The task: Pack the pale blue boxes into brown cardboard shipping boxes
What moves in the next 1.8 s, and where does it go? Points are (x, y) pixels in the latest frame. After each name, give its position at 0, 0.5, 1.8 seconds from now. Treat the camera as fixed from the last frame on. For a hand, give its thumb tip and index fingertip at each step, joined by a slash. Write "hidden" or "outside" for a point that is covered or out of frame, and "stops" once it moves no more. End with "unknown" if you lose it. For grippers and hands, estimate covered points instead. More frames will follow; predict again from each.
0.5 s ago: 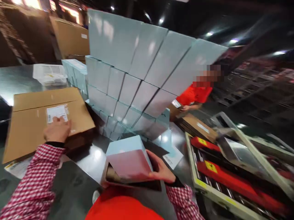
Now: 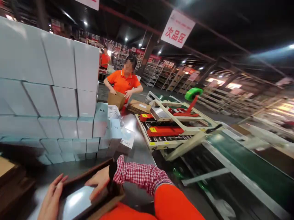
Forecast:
pale blue box with pink front: (79, 202) (104, 202) (104, 202)
brown cardboard shipping box: (90, 196) (104, 190) (106, 193)
pale blue box with beauty lettering: (125, 145) hidden (92, 188)
left hand: (63, 178)/(65, 174) (74, 176)/(76, 174) (71, 182)/(79, 177)

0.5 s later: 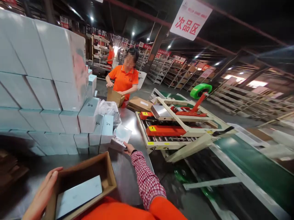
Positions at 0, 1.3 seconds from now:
left hand: (55, 170)/(61, 168) (50, 176)/(63, 171)

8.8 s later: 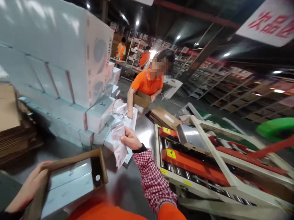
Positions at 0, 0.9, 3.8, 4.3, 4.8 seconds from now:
pale blue box with beauty lettering: (70, 175) (68, 198) hidden hidden hidden
clear plastic packet: (119, 142) (73, 187) hidden hidden hidden
brown cardboard shipping box with label: (8, 107) (8, 107) (8, 107) (8, 107) outside
right hand: (120, 138)/(116, 131) (88, 180)/(94, 156) unknown

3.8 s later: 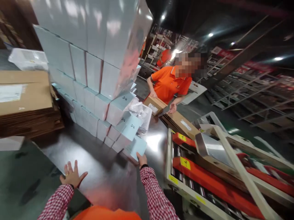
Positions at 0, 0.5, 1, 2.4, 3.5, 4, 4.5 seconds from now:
brown cardboard shipping box with label: (23, 93) (23, 93) (41, 118) (83, 171) (74, 172) (60, 146) (79, 158)
left hand: (85, 169)/(76, 161) (71, 156)/(73, 148) (24, 140)/(36, 133) (43, 178)/(45, 158) unknown

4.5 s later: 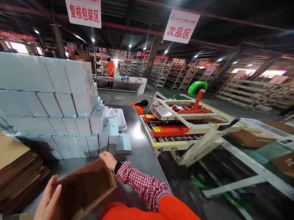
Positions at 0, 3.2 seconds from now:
brown cardboard shipping box with label: (84, 191) (74, 191)
pale blue box: (124, 144) (144, 154)
pale blue box: (97, 119) (135, 162)
right hand: (101, 156)/(100, 160) (147, 176)/(138, 162)

